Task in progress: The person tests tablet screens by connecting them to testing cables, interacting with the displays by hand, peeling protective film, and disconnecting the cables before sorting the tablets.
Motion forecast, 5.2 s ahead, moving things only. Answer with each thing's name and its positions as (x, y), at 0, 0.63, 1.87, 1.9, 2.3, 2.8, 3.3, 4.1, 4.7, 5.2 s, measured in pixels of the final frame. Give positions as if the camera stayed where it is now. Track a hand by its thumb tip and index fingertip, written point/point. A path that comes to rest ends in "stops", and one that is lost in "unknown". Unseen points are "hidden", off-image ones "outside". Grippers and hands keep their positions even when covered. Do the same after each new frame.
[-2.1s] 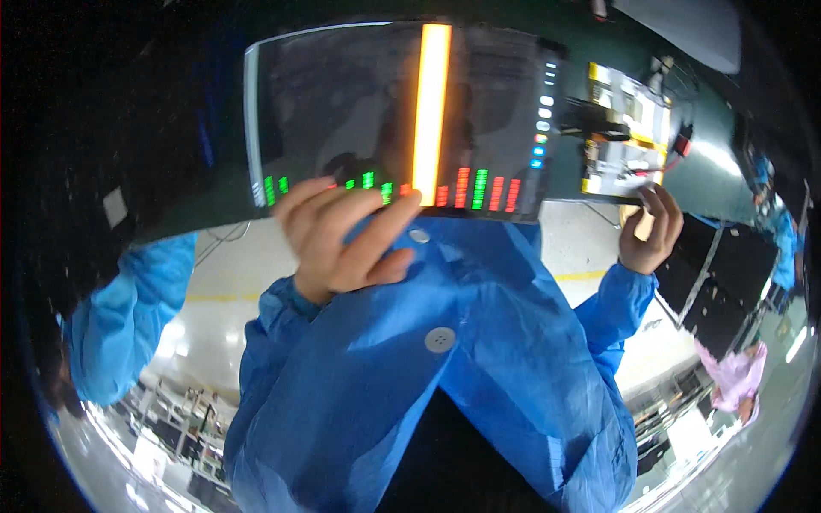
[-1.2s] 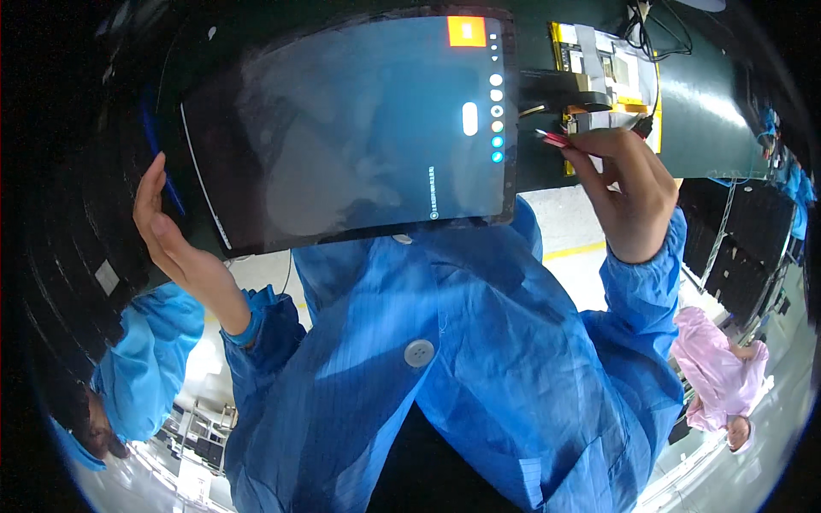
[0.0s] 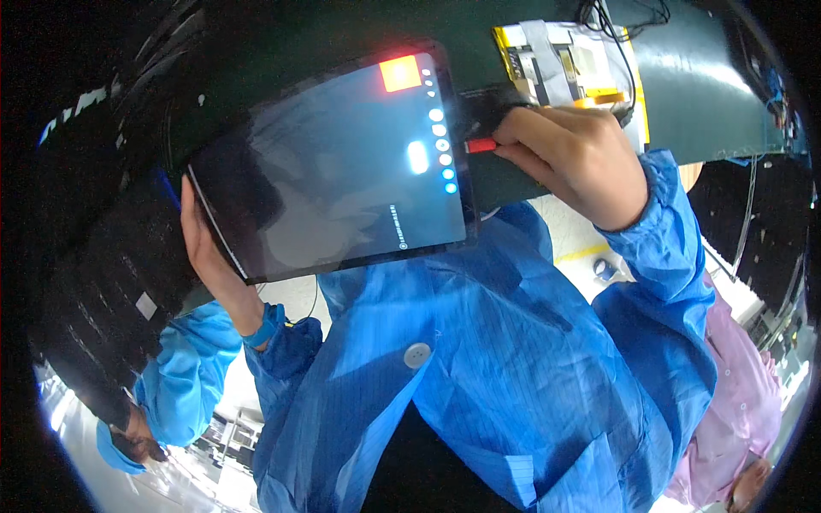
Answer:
tablet screen assembly: (336, 167) (326, 179) (321, 185) (321, 185) (321, 185) (321, 185) (301, 188) (284, 192) (284, 192) (392, 172)
red USB test cable: (482, 145) (513, 149) (513, 149) (513, 149) (513, 149) (477, 138) (474, 150) (475, 171) (530, 179) (550, 156)
left hand: (192, 217)/(193, 176) (229, 200)/(186, 170) (177, 275)/(148, 241) (178, 281)/(148, 250) (208, 228)/(163, 200) (430, 192)/(382, 74) (436, 143)/(424, 43) (406, 130)/(379, 32) (216, 218)/(185, 187) (231, 216)/(212, 182)
right hand: (512, 150)/(517, 136) (569, 36)/(552, 4) outside outside outside (522, 151)/(505, 124) (506, 157)/(504, 146) (511, 185)/(507, 166) (540, 188)/(547, 171) (572, 167)/(576, 152)

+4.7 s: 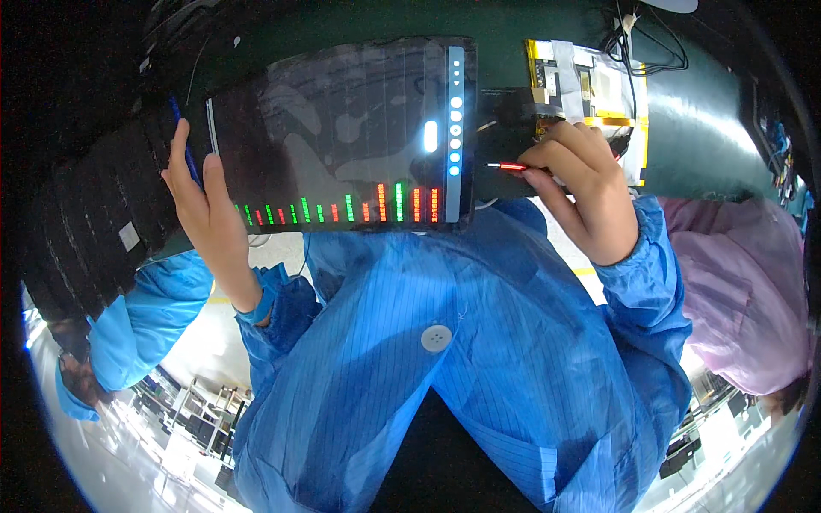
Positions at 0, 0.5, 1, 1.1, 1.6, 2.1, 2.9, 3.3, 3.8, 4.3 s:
tablet screen assembly: (344, 139) (377, 136) (368, 136) (363, 134) (349, 138) (359, 138) (359, 138) (355, 140) (342, 137) (344, 147)
red USB test cable: (512, 167) (536, 151) (528, 152) (523, 147) (511, 146) (546, 153) (546, 153) (534, 159) (554, 188) (601, 191)
left hand: (209, 151)/(188, 117) (223, 152)/(214, 120) (209, 157)/(210, 118) (208, 157)/(215, 115) (201, 160)/(210, 121) (191, 175)/(201, 126) (272, 154)/(238, 90) (505, 122)/(519, 37) (495, 122)/(509, 30) (520, 114)/(538, 83)
right hand: (520, 179)/(529, 162) (555, 166)/(561, 152) (551, 165)/(553, 153) (548, 162)/(553, 150) (530, 163)/(533, 144) outside (637, 97)/(650, 88) (548, 166)/(549, 152) (558, 202)/(574, 183) (627, 143)/(598, 125)

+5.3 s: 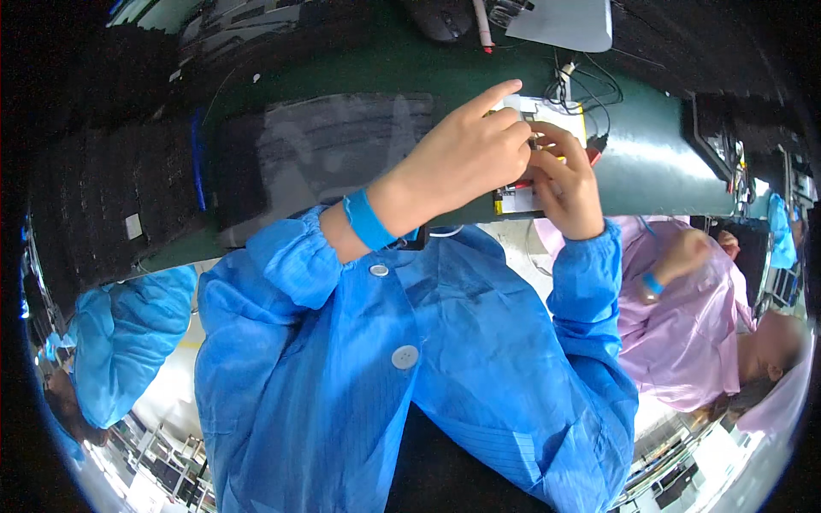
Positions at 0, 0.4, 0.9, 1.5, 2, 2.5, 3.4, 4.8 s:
tablet screen assembly: (327, 154) (327, 154) (327, 154) (327, 154) (314, 169) (299, 202) (312, 165) (336, 167)
left hand: (502, 152)/(499, 152) (500, 145)/(497, 145) (449, 129)/(437, 83) (467, 166)/(478, 110) (345, 256)/(348, 198) (218, 231)/(202, 179) (247, 60)/(265, 34) (212, 164)/(199, 136)
right hand: (536, 178)/(523, 158) (531, 181)/(517, 162) (559, 127)/(548, 108) (573, 135)/(563, 111) (453, 243)/(442, 199) (509, 221)/(502, 172) (401, 178)/(386, 134) (412, 177)/(410, 120)

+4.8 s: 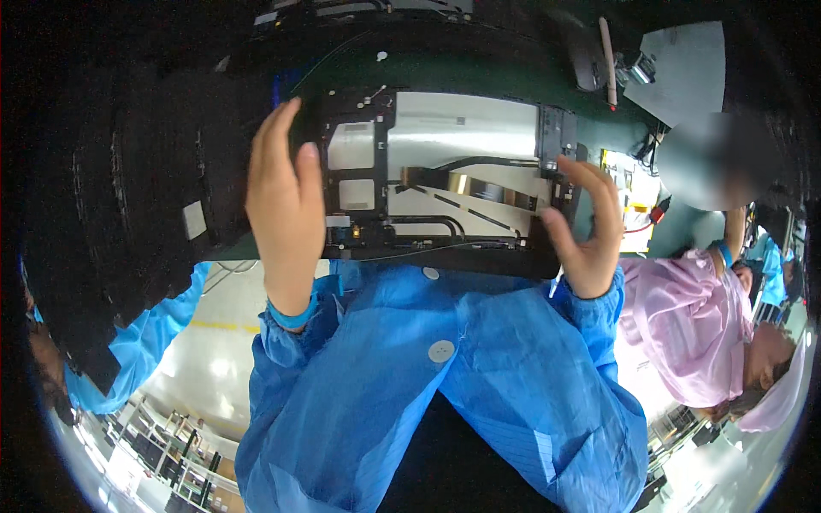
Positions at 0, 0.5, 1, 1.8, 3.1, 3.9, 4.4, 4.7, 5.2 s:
tablet screen assembly: (443, 173) (443, 173) (443, 173) (443, 173) (443, 173) (452, 167) (494, 153) (548, 87) outside
blue marker pen: (278, 90) (286, 135) (576, 302) (569, 289) (556, 337) (315, 109) (324, 118) (292, 6) (484, 100)
left hand: (307, 144)/(290, 103) (290, 166)/(271, 158) (512, 304)/(516, 275) (305, 198)/(316, 214) (491, 337)/(500, 308) (336, 168)/(325, 135) (352, 174)/(354, 114) (330, 64)/(342, 15) (453, 146)/(437, 133)
right hand: (544, 212)/(562, 163) (592, 225)/(602, 198) (569, 313)/(524, 238) (539, 248)/(550, 248) (558, 346)/(517, 263) (569, 215)/(585, 176) (604, 193)/(622, 175) (683, 139)/(676, 113) outside

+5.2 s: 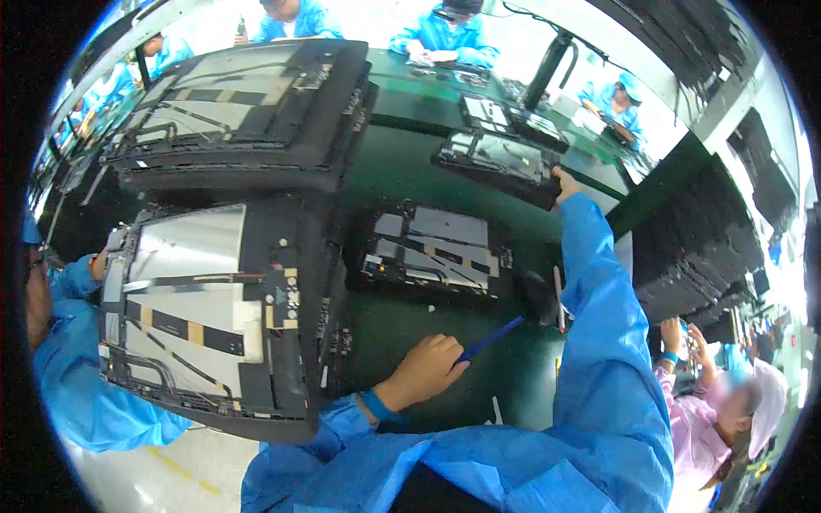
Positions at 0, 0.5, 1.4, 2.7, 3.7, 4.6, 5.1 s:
tablet screen assembly: (498, 164) (468, 173) (460, 179) (460, 179) (460, 179) hidden hidden
tablet screen assembly: (434, 250) (434, 250) (434, 250) (434, 250) (478, 302) (484, 360) (484, 360)
blue marker pen: (490, 339) (485, 339) (397, 341) (366, 342) stops
left hand: (465, 367)/(454, 359) (460, 369)/(451, 358) (385, 373)/(371, 367) (424, 344)/(425, 304) (388, 357)/(376, 303) (486, 379)/(476, 363) (493, 386)/(483, 370)
right hand: (551, 163)/(546, 170) (488, 200)/(514, 159) (590, 270)/(582, 262) (564, 297)/(563, 271) (562, 326)/(556, 303) (500, 391)/(500, 350) (503, 398)/(500, 356)

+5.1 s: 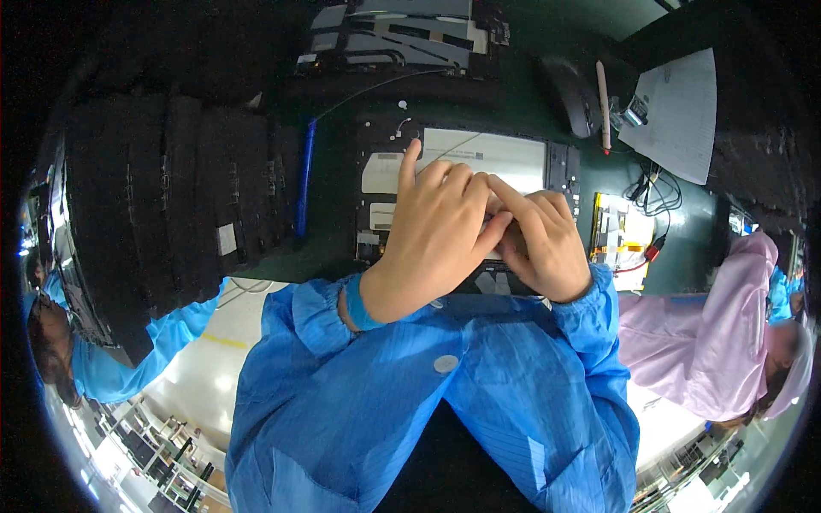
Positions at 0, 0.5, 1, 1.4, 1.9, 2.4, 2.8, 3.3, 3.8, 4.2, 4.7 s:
tablet screen assembly: (472, 180) (462, 199) (456, 205) (451, 205) (470, 322) (468, 292) (452, 187) (471, 221) (475, 216) stops
left hand: (492, 220)/(477, 196) (362, 153)/(338, 125) (354, 153)/(343, 131) (330, 134)/(349, 115) (306, 392)/(245, 367) (354, 443)/(367, 437) (369, 269)/(372, 238) (391, 244)/(368, 180) (592, 228)/(609, 204) (606, 208)/(589, 199) (587, 227)/(573, 225)
right hand: (508, 239)/(496, 177) (588, 211)/(589, 181) (568, 222)/(574, 188) (533, 381)/(530, 317) (566, 327)/(551, 280) (629, 225)/(602, 189) (570, 198)/(574, 158) (566, 258)/(580, 210) (626, 236)/(637, 208) (615, 259)/(645, 225) (610, 265)/(632, 228)

